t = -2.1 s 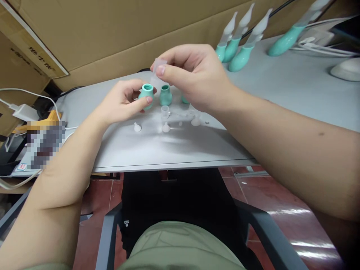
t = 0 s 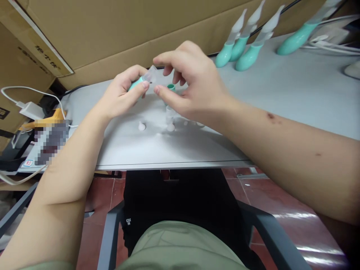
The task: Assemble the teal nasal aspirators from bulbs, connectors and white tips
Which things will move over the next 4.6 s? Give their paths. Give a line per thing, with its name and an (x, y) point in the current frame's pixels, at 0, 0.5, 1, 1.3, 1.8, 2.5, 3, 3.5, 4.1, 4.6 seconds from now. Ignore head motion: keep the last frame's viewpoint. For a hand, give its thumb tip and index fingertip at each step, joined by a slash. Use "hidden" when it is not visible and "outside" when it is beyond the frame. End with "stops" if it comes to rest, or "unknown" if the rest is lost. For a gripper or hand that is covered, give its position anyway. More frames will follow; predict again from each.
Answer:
teal bulb: (137, 86) (138, 92) (137, 93) (138, 93) (138, 94) (139, 95) (137, 93) (138, 96) (139, 88) (139, 88)
clear connector: (150, 76) (151, 84) (150, 85) (151, 85) (151, 89) (150, 91) (136, 78) (135, 83) (137, 80) (137, 80)
white pointed tip: (142, 125) (142, 129) (160, 73) (159, 79) (159, 87) (158, 88) (136, 66) (131, 72) (134, 70) (134, 70)
white pointed tip: (171, 127) (171, 127) (171, 127) (171, 127) (171, 127) (171, 127) (171, 127) (171, 127) (171, 127) (171, 118)
small translucent insert: (185, 123) (185, 123) (185, 123) (185, 123) (185, 123) (185, 123) (185, 123) hidden hidden (179, 117)
left hand: (153, 83)/(148, 88) (152, 89)/(150, 91) (158, 87)/(148, 96) (159, 89)/(151, 96) (160, 93)/(156, 95) (162, 92)/(156, 97) (144, 79)/(137, 79) (139, 86)/(132, 68) (169, 122)/(173, 119) (165, 121)/(164, 121)
right hand: (156, 88)/(147, 76) (148, 120)/(151, 132) (160, 72)/(160, 76) (156, 79)/(160, 82) (154, 87)/(157, 88) (156, 89)/(154, 89) (173, 89)/(169, 93) (181, 121)/(181, 125) (184, 120)/(189, 129) (180, 116)/(182, 121)

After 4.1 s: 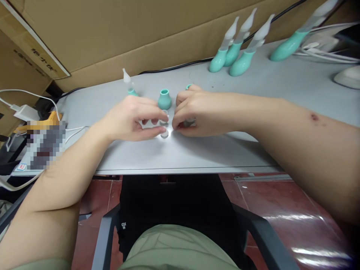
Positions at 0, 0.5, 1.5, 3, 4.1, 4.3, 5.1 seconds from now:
white pointed tip: (164, 133) (164, 123) (163, 97) (165, 104) (167, 110) (166, 111) (166, 108)
small translucent insert: hidden (172, 122) (169, 96) hidden hidden hidden hidden
left hand: (161, 128)/(165, 125) (158, 126)/(157, 127) (162, 103)/(160, 94) (164, 108)/(154, 105) (172, 117)/(161, 112) (172, 119)/(161, 114) (167, 111)/(155, 109)
right hand: (178, 124)/(183, 134) (173, 121)/(175, 126) (164, 97)/(165, 98) (163, 107)/(163, 107) (162, 115)/(172, 110) (162, 116)/(173, 112) (162, 114)/(172, 106)

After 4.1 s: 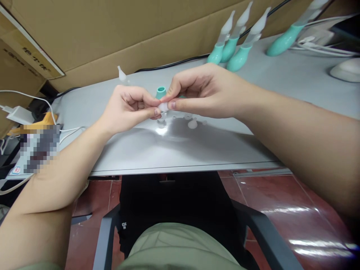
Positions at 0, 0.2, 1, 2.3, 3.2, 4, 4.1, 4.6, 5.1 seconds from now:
clear connector: (161, 120) (161, 120) (161, 120) (161, 117) (162, 105) (162, 102) (162, 103) (162, 101) (163, 95)
white pointed tip: (164, 107) (164, 109) (163, 106) (160, 132) stops
small translucent valve cap: hidden hidden (174, 118) hidden (166, 101) (165, 99) (165, 99) (164, 98) (160, 96)
left hand: (169, 115)/(159, 110) (170, 116)/(158, 111) (164, 109)/(152, 107) (152, 119)/(165, 119) (156, 106)/(158, 108) (163, 102)/(158, 105) (164, 102)/(158, 106) (166, 98)/(156, 102) (168, 100)/(160, 101)
right hand: (159, 112)/(169, 107) (159, 114)/(170, 109) (159, 112)/(169, 104) (178, 113)/(179, 120) (166, 98)/(165, 106) (167, 98)/(164, 103) (166, 99)/(165, 104) (164, 97)/(167, 99) (162, 101)/(169, 100)

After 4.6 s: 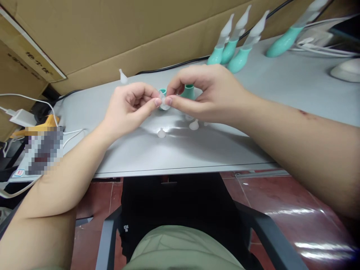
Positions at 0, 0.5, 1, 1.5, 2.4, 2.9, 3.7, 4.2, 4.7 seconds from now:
teal bulb: (163, 94) (163, 94) (163, 94) (163, 94) (163, 94) (163, 94) (163, 113) (162, 113) (160, 114)
clear connector: (164, 103) (165, 97) (164, 100) (166, 98) (166, 94) (184, 58) (175, 81) (169, 89) (169, 93)
small translucent valve cap: (165, 100) (162, 98) hidden hidden hidden (191, 59) hidden hidden hidden
left hand: (168, 101)/(157, 104) (170, 102)/(162, 103) (167, 100)/(160, 104) (171, 101)/(164, 103) (170, 99)/(161, 97) (161, 104)/(159, 68) (173, 106)/(166, 100) (185, 106)/(172, 109) (186, 109)/(167, 108)
right hand: (165, 99)/(169, 101) (164, 103)/(171, 102) (166, 107)/(171, 104) (168, 102)/(176, 101) (165, 99)/(170, 98) (180, 75)/(184, 69) (158, 89)/(170, 72) (156, 94)/(171, 80) (157, 103)/(173, 89)

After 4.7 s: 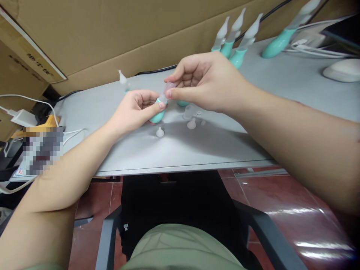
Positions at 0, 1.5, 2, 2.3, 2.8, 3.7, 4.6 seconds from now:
teal bulb: (157, 113) (154, 114) (156, 115) (153, 111) (149, 110) (148, 109) hidden
clear connector: (166, 93) (164, 102) (164, 102) (162, 96) (155, 95) (158, 102) hidden
white pointed tip: (160, 132) (160, 132) (160, 132) (160, 132) (159, 127) (166, 93) (167, 94)
left hand: (183, 108)/(165, 107) (175, 115)/(163, 109) (167, 119)/(167, 107) (164, 108)/(166, 94) (160, 101)/(158, 100) (163, 106)/(163, 104) unknown
right hand: (156, 103)/(171, 89) (160, 108)/(170, 100) (156, 111)/(165, 101) (158, 104)/(162, 96) (163, 118)/(164, 126) (157, 99)/(166, 93) (159, 101)/(162, 95)

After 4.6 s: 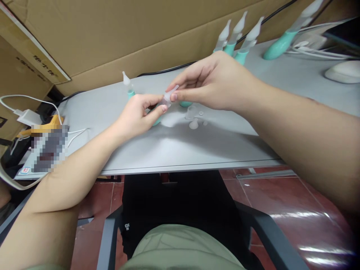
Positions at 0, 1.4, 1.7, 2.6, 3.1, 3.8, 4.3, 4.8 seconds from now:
white pointed tip: (170, 94) (157, 71) (160, 68) stops
white pointed tip: (193, 124) (193, 124) (193, 124) (191, 125) (194, 100) (182, 82) (182, 83) (183, 88)
small translucent insert: (205, 123) (205, 123) (205, 123) (202, 103) (199, 88) (191, 80) (190, 81) (190, 86)
right hand: (161, 102)/(165, 96) (193, 87)/(205, 86) (200, 94)/(221, 91) (206, 119)/(209, 125) (192, 93)/(196, 90) (177, 86)/(190, 81) (178, 88)/(192, 81) (180, 94)/(181, 85)

